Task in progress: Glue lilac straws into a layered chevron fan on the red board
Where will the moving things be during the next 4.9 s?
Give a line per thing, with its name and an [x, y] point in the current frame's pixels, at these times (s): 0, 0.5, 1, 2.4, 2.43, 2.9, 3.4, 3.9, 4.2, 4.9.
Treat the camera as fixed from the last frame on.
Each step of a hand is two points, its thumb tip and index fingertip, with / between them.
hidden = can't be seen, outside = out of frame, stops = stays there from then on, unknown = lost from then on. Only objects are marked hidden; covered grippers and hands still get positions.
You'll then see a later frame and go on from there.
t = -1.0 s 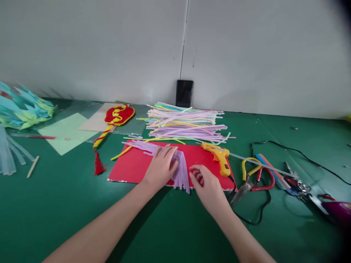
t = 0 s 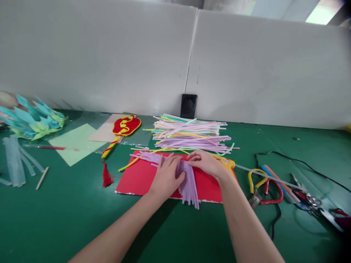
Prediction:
lilac chevron fan of straws: [185, 169] [182, 174] [183, 169] [183, 172] [183, 172] [183, 173] [183, 173] [184, 169] [181, 161] [201, 141]
yellow pipe cleaner: [131, 163] [131, 163] [131, 163] [131, 163] [131, 163] [131, 163] [131, 163] [129, 178] [127, 182] [131, 176]
left hand: [182, 172]/[184, 158] [180, 171]/[180, 170] [181, 167]/[183, 164] [181, 170]/[183, 167] [181, 170]/[183, 167] [181, 173]/[182, 168] [182, 171]/[185, 163] [182, 164]/[181, 163] [175, 156]/[175, 154] [151, 139]/[149, 134]
right hand: [188, 162]/[188, 160] [187, 164]/[183, 164] [190, 162]/[188, 163] [190, 168]/[187, 168] [190, 168]/[187, 168] [190, 170]/[187, 169] [191, 167]/[189, 167] [195, 152]/[192, 158] [196, 158]/[193, 158] [208, 146]/[207, 148]

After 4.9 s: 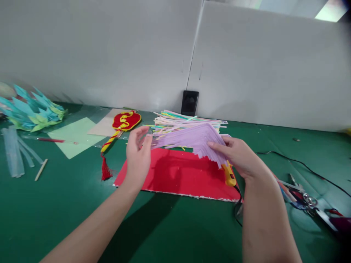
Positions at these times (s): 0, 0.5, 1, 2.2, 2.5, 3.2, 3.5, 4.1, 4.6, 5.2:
lilac chevron fan of straws: [201, 137] [192, 126] [164, 136] [179, 147] [183, 144] [177, 146] [184, 143] [183, 144] [185, 143] [191, 140]
left hand: [151, 134]/[149, 128] [171, 140]/[173, 138] [169, 140]/[170, 134] [171, 141]/[182, 140] [182, 156]/[192, 155] [183, 160]/[191, 155] [194, 175]/[199, 159] [185, 158]/[195, 154] [181, 159]/[187, 159] [193, 170]/[197, 166]
right hand: [208, 143]/[206, 144] [197, 134]/[193, 131] [188, 145]/[181, 146] [190, 170]/[186, 165] [193, 168]/[190, 163] [190, 168]/[187, 165] [194, 166]/[191, 162] [194, 166]/[191, 163] [196, 164]/[193, 161] [199, 163]/[198, 159]

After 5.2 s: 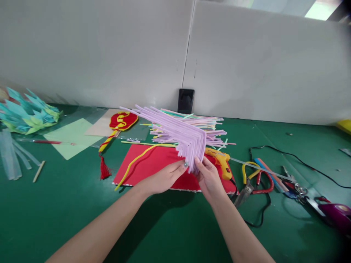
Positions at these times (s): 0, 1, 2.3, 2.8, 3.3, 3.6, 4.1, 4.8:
lilac chevron fan of straws: [186, 137] [196, 134] [167, 143] [166, 142] [167, 143] [159, 138] stops
yellow hot glue gun: [222, 159] [222, 159] [222, 159] [222, 159] [222, 159] [222, 159] [220, 157] [227, 150]
left hand: [190, 165]/[194, 162] [168, 142]/[181, 150] [181, 154]/[178, 149] [180, 154]/[177, 149] [181, 155]/[179, 151] [176, 149]/[174, 144] [179, 152]/[175, 145] [175, 148]/[171, 143]
right hand: [195, 158]/[194, 154] [203, 155]/[201, 151] [189, 161]/[184, 161] [190, 161]/[187, 161] [191, 161]/[187, 158] [224, 154]/[221, 154] [218, 160]/[223, 167] [221, 162]/[225, 158]

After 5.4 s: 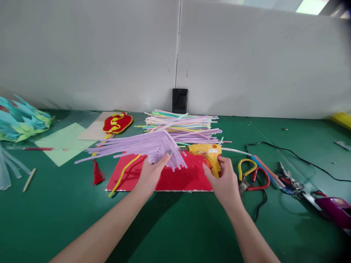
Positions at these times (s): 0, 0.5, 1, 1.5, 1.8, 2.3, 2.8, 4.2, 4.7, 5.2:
lilac chevron fan of straws: [155, 143] [156, 143] [156, 143] [156, 143] [156, 143] [154, 142] [152, 141] [145, 139] [143, 137] [142, 137]
left hand: [171, 152]/[166, 146] [171, 153]/[168, 147] [171, 153]/[168, 146] [171, 153]/[168, 147] [171, 153]/[168, 147] [169, 152]/[165, 146] [168, 151]/[165, 146] [163, 147]/[160, 141] [162, 144]/[160, 138] [162, 144]/[160, 138]

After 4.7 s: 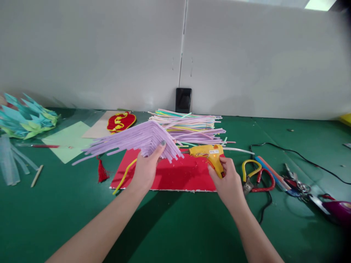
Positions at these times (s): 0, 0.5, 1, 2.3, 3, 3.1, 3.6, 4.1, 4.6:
lilac chevron fan of straws: [147, 136] [146, 136] [140, 133] [168, 148] stops
left hand: [166, 143]/[164, 138] [166, 143]/[164, 137] [160, 139]/[157, 132] [185, 161]/[179, 155] [184, 161]/[178, 155] [184, 160]/[178, 155] [184, 161]/[176, 154] [185, 161]/[178, 155] [185, 163]/[179, 156]
right hand: [210, 166]/[216, 161] [210, 166]/[216, 160] [209, 165]/[220, 159] [206, 168]/[205, 169] [201, 171]/[200, 173] [200, 171]/[200, 174] [199, 172]/[198, 173] [198, 173]/[197, 174] [206, 168]/[202, 170]

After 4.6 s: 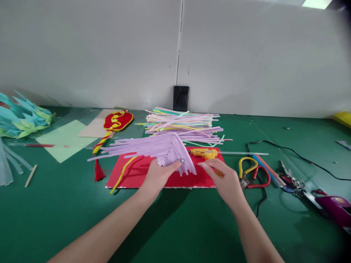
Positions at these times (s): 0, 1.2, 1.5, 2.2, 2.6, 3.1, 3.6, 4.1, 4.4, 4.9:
right hand: [203, 166]/[199, 167] [198, 171]/[191, 158] [197, 171]/[190, 158] [197, 171]/[189, 160] [196, 172]/[189, 160] [197, 171]/[189, 161] [196, 173]/[188, 161] [196, 172]/[187, 161] [195, 169]/[189, 169] [195, 171]/[192, 178]

